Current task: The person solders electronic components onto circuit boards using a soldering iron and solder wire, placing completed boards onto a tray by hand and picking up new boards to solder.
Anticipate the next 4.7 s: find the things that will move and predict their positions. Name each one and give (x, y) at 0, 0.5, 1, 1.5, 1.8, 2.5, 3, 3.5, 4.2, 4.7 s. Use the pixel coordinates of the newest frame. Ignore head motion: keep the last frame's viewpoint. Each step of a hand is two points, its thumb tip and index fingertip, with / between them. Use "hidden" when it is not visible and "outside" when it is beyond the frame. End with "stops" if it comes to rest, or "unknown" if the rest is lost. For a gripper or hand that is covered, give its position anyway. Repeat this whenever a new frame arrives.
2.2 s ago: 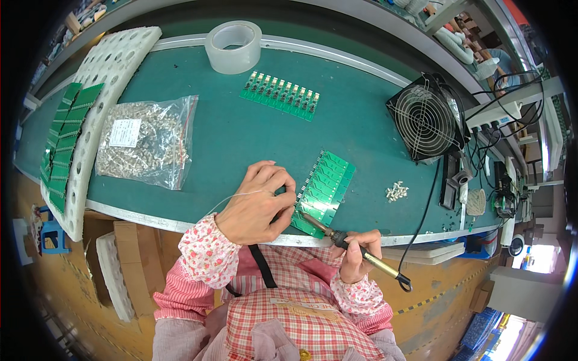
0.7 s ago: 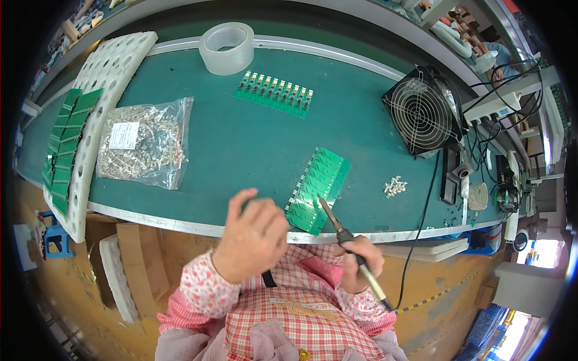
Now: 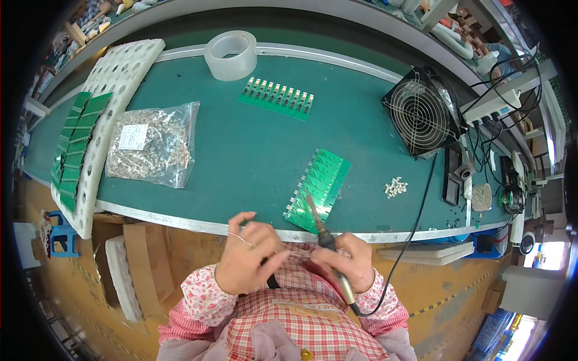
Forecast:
soldering iron: (331, 252) (348, 247) (345, 248) (345, 246) (348, 246) (345, 248) (365, 194) (372, 180) (368, 184) (368, 191)
solder wire: (238, 237) (219, 206) (221, 207) (223, 207) (222, 208) (225, 209) (245, 219) (220, 189) (228, 180) (227, 183)
green circuit board panel: (318, 191) (318, 191) (318, 191) (318, 191) (318, 191) (318, 191) (318, 191) (312, 189) (300, 176) (303, 182)
left hand: (285, 254)/(277, 253) (270, 221)/(258, 228) (271, 222)/(260, 229) (274, 221)/(263, 228) (272, 221)/(264, 226) (278, 220)/(269, 224) (258, 219)/(250, 229) (228, 196)/(247, 214) (256, 195)/(261, 183) (258, 198)/(261, 189)
right hand: (318, 262)/(313, 255) (344, 243)/(347, 240) (338, 243)/(342, 241) (337, 243)/(343, 240) (343, 243)/(347, 240) (337, 244)/(342, 241) (343, 195)/(359, 173) (355, 168)/(365, 157) (351, 182)/(365, 169) (351, 188)/(365, 177)

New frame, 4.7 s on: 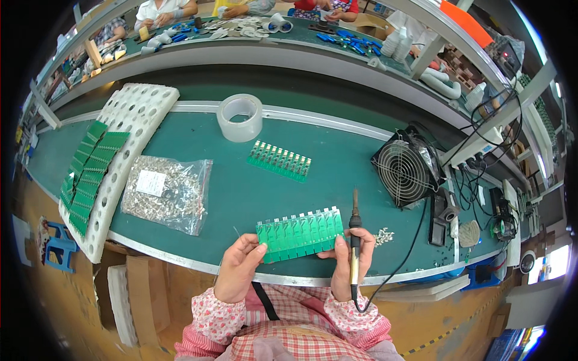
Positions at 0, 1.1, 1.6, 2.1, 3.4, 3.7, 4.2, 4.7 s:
soldering iron: (355, 241) (356, 253) (358, 248) (353, 236) (375, 277) (368, 265) (342, 251) (332, 266)
solder wire: (238, 233) hidden hidden hidden (241, 150) (274, 181) (259, 236) (270, 260)
green circuit board panel: (301, 235) (183, 126) (114, 108) (120, 130) hidden hidden hidden hidden
green circuit board panel: (280, 162) (280, 162) (280, 162) (280, 162) (283, 177) (322, 209) (320, 231) (321, 233)
left hand: (263, 247)/(266, 239) (164, 160)/(167, 163) (113, 115)/(117, 114) (133, 127)/(129, 122) (285, 188)/(280, 161) (316, 213)/(323, 202) (285, 249)/(307, 239) (303, 272)/(310, 265)
right hand: (340, 239)/(353, 229) (345, 244)/(352, 233) (346, 247)/(352, 237) (340, 255)/(347, 247) (367, 276)/(372, 271) (358, 263)/(365, 255) (330, 257)/(339, 242) (316, 278)/(323, 269)

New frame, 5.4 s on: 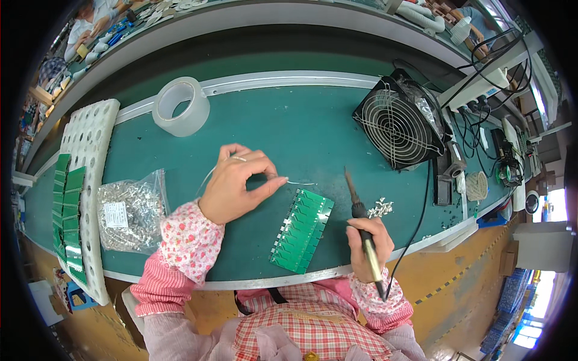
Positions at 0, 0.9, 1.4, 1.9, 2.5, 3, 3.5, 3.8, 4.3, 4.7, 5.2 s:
soldering iron: (366, 233) (354, 226) (350, 232) (351, 229) (351, 231) (359, 232) (351, 233) stops
solder wire: (235, 158) (238, 171) (238, 172) (238, 172) (240, 173) (232, 182) (235, 183) (236, 183) (237, 183) stops
left hand: (277, 184)/(267, 183) (276, 200)/(263, 202) (277, 198)/(263, 201) (277, 197)/(263, 201) (278, 195)/(266, 199) (274, 198)/(263, 206) (276, 205)/(264, 211) (278, 205)/(266, 210) (280, 205)/(266, 209) (281, 204)/(270, 208) (281, 202)/(271, 206)
right hand: (345, 228)/(353, 221) (348, 220)/(350, 218) (337, 229)/(343, 225) (343, 225)/(346, 222) (340, 227)/(343, 222) (350, 228)/(351, 224) (343, 229)/(344, 227) stops

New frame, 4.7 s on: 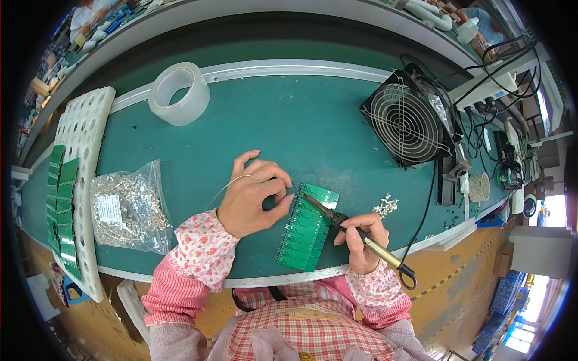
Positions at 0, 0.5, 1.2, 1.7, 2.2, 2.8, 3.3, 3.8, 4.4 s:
soldering iron: (356, 231) (356, 232) (356, 238) (354, 239) (355, 237) (357, 236) (364, 239) (357, 244) (355, 244)
left hand: (285, 200)/(273, 203) (284, 197)/(273, 202) (283, 207)/(270, 211) (284, 206)/(273, 210) (287, 204)/(275, 208) (284, 200)/(273, 205) (282, 203)/(273, 205) (280, 211)/(270, 213) (283, 213)/(273, 214)
right hand: (346, 227)/(347, 223) (348, 227)/(348, 224) (348, 234)/(348, 232) (345, 234)/(347, 233) (346, 233)/(347, 231) (352, 232)/(350, 229) (364, 232)/(359, 229) (355, 235)/(351, 235) (351, 236)/(349, 237)

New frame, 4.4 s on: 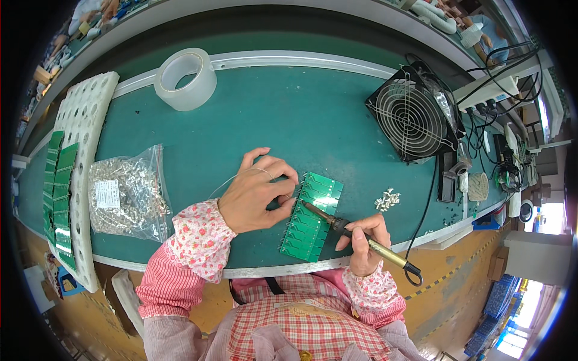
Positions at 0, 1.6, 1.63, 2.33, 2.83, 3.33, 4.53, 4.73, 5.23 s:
soldering iron: (359, 236) (363, 239) (362, 240) (355, 245) (353, 245) (355, 244) (343, 253) (329, 262) (362, 246)
solder wire: (250, 169) (241, 169) (241, 169) (249, 179) (250, 181) (250, 181) (264, 252) (255, 255) (215, 210)
left hand: (286, 202)/(277, 202) (281, 198)/(275, 198) (280, 199)/(275, 199) (285, 209)/(282, 207) (286, 208)/(285, 206) (287, 208)/(285, 204) (303, 261)/(301, 259) (301, 272)/(295, 269) (266, 222)/(253, 231)
right hand: (355, 227)/(352, 229) (360, 234)/(356, 231) (363, 235)/(358, 232) (351, 237)/(349, 236) (349, 238)/(348, 238) (353, 238)/(350, 237) (327, 258)/(329, 249) (319, 273)/(317, 264) (352, 243)/(350, 239)

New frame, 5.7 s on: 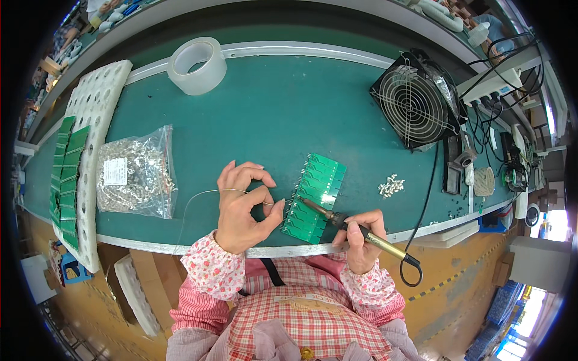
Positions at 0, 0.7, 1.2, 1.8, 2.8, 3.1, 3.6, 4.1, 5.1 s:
soldering iron: (357, 230) (354, 232) (354, 230) (355, 232) (352, 240) (350, 242) (352, 240) (351, 242) (350, 246)
right hand: (349, 223)/(351, 220) (345, 227)/(349, 225) (347, 225)/(350, 221) (346, 227)/(350, 224) (344, 232)/(347, 231) (340, 234)/(345, 233) (344, 235)/(347, 232) (340, 235)/(345, 233) (342, 239)/(345, 238)

